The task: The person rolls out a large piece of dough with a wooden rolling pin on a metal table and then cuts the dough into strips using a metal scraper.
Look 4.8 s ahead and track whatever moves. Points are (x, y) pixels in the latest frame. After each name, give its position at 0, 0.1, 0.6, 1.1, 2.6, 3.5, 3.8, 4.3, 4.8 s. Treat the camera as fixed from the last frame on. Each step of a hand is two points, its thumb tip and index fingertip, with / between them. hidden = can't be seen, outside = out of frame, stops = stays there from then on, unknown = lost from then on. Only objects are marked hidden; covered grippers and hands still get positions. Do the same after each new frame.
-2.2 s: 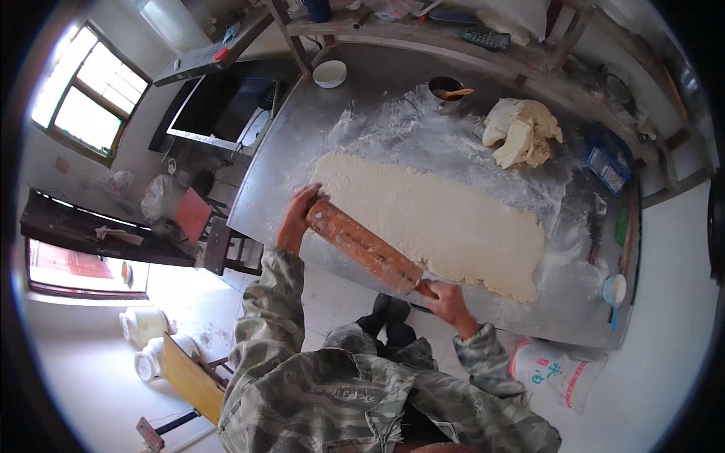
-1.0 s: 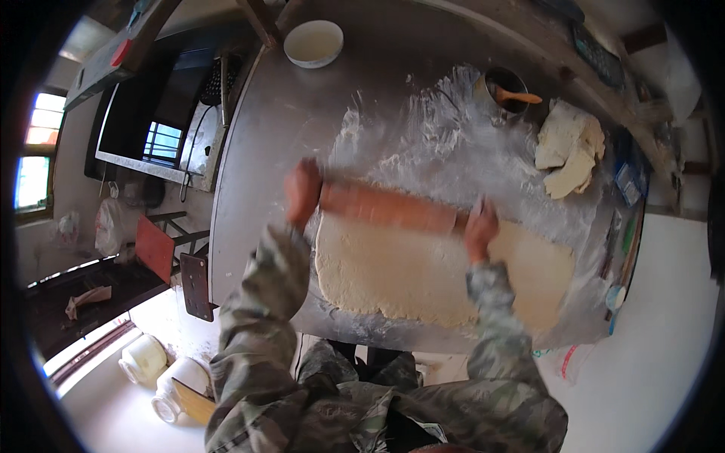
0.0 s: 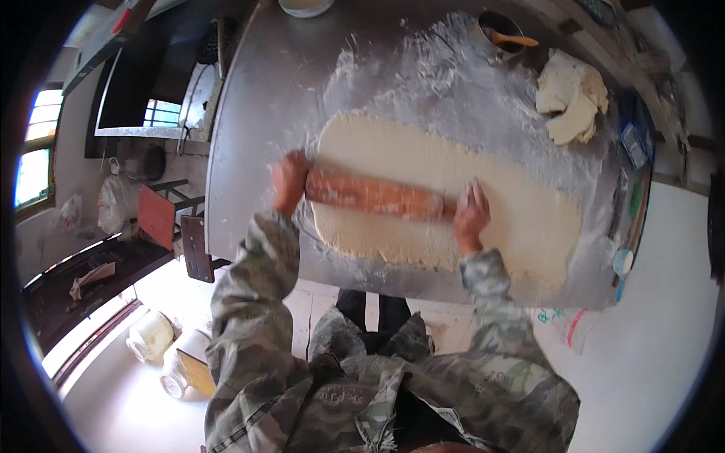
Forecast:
wooden rolling pin: (375, 196) (375, 212) (371, 249) (378, 211) (477, 149) (463, 236) (459, 257) (470, 224) (477, 189)
left hand: (303, 162)/(301, 165) (307, 182)/(306, 184) (302, 214)/(301, 221) (309, 177)/(306, 184) (411, 96)/(403, 102) (398, 179)/(394, 165) (391, 210)/(385, 193) (404, 167)/(396, 149) (415, 129)/(411, 113)
right hand: (462, 200)/(468, 188) (460, 217)/(465, 205) (450, 253)/(457, 237) (468, 214)/(471, 207) (546, 158)/(548, 153) (525, 234)/(530, 222) (517, 258)/(523, 244) (532, 222)/(537, 212) (543, 193)/(549, 185)

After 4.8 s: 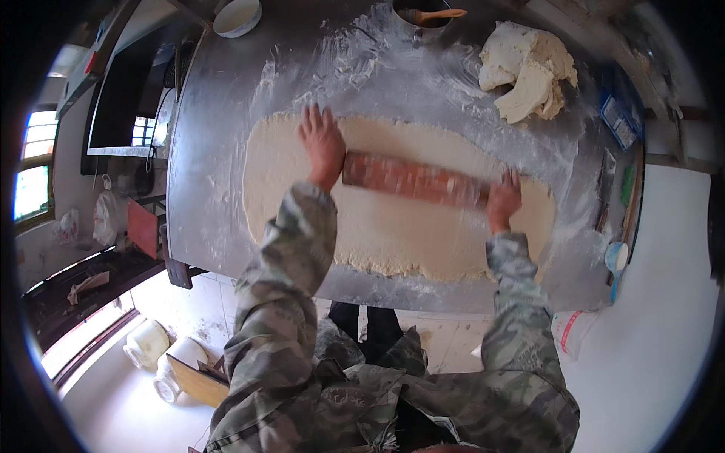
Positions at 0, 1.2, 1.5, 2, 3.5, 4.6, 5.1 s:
wooden rolling pin: (410, 180) (339, 237) (336, 206) (349, 132) (294, 224) (317, 123) (419, 256)
left hand: (332, 124)/(327, 109) (265, 196)/(262, 177) (261, 177)/(257, 155) (270, 109)/(267, 90) (232, 195)/(233, 191) (241, 95)/(244, 94) (348, 213)/(350, 208)
right hand: (498, 178)/(506, 169) (424, 234)/(434, 220) (429, 204)/(438, 190) (443, 130)/(453, 125) (382, 225)/(389, 208) (407, 122)/(416, 117) (504, 258)/(511, 251)

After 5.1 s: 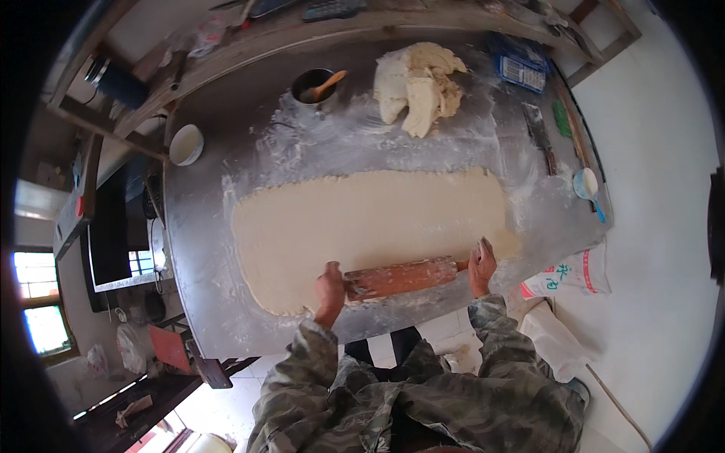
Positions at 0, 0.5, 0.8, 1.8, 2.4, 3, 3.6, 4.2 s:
wooden rolling pin: (401, 277) (402, 237) (395, 185) (460, 248) (451, 167) (447, 167) (461, 235) (473, 251)
left hand: (331, 268)/(331, 264) (324, 222)/(323, 219) (321, 167)/(320, 169) (400, 227)/(399, 225) (389, 151)/(386, 155) (388, 149)/(385, 150) (407, 226)/(404, 229) (411, 238)/(409, 241)
right hand: (474, 246)/(478, 237) (468, 208)/(471, 199) (468, 165)/(470, 159) (514, 222)/(517, 217) (505, 159)/(507, 158) (499, 158)/(501, 157) (516, 232)/(518, 223) (523, 227)/(523, 218)

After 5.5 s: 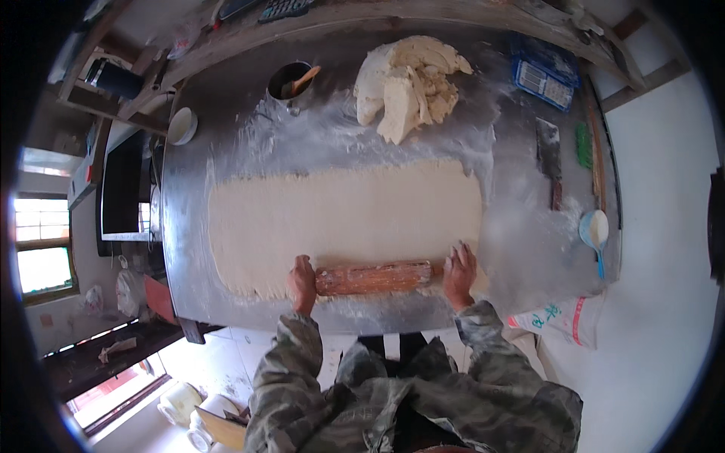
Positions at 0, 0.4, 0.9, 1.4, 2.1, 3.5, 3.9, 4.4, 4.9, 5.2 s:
wooden rolling pin: (374, 279) (373, 180) (378, 168) (320, 273) (314, 174) (433, 167) (428, 260) (429, 290) (428, 281) (434, 267)
left hand: (305, 261)/(306, 258) (300, 166)/(301, 166) (304, 154)/(304, 155) (261, 255)/(261, 250) (255, 163)/(258, 163) (362, 139)/(360, 142) (361, 233)/(362, 230) (360, 257)/(358, 241) (365, 252)/(362, 234) (370, 244)/(370, 234)
right hand: (452, 259)/(456, 247) (449, 158)/(454, 153) (451, 148)/(456, 144) (393, 243)/(398, 230) (399, 156)/(403, 153) (505, 158)/(506, 166) (502, 236)/(503, 235) (492, 274)/(501, 263) (499, 268)/(506, 258) (505, 253)/(510, 248)

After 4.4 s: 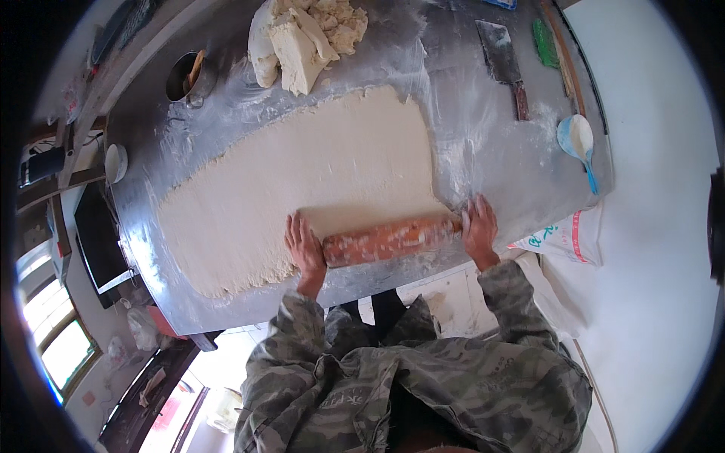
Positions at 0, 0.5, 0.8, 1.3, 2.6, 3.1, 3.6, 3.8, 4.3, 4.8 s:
wooden rolling pin: (389, 241) (385, 232) (388, 214) (319, 235) (325, 238) (322, 220) (278, 273) (276, 266) (279, 273) (258, 225)
left hand: (305, 225)/(298, 209) (309, 219)/(299, 201) (309, 209)/(307, 199) (253, 236)/(250, 229) (253, 232)/(241, 216) (251, 222)/(243, 207) (223, 268)/(221, 262) (220, 262)/(217, 253) (223, 264)/(213, 252) (202, 220)/(193, 209)
right hand: (460, 206)/(468, 192) (466, 198)/(472, 185) (470, 179)/(475, 171) (398, 204)/(400, 188) (402, 198)/(407, 182) (406, 174)/(409, 162) (343, 242)/(347, 227) (342, 233)/(345, 215) (345, 241)/(344, 223) (325, 179)/(331, 162)

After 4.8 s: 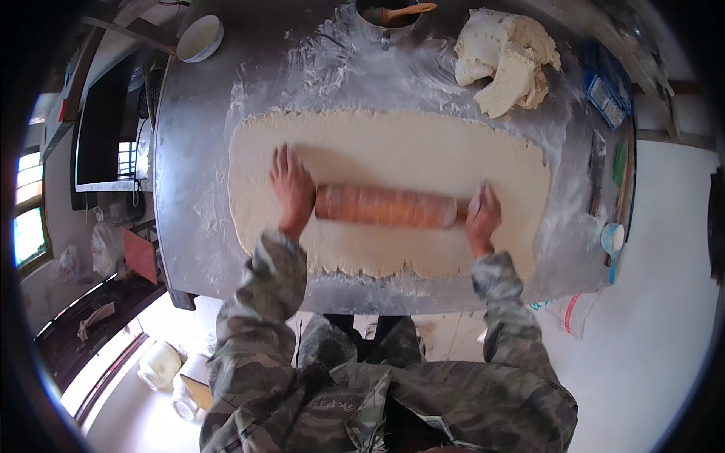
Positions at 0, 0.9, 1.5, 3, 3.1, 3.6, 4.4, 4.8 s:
wooden rolling pin: (386, 207) (389, 216) (315, 224) (283, 251) (282, 215) (287, 132) (291, 147) (395, 150)
left hand: (303, 167)/(298, 148) (309, 190)/(310, 177) (240, 203)/(237, 187) (220, 224)/(221, 220) (218, 193)/(219, 190) (214, 117)/(214, 115) (220, 133)/(225, 137) (314, 100)/(313, 102)
right hand: (477, 198)/(483, 186) (482, 202)/(485, 192) (406, 218)/(414, 202) (368, 243)/(374, 227) (372, 203)/(378, 186) (379, 112)/(388, 102) (393, 131)/(398, 124) (486, 161)/(495, 156)

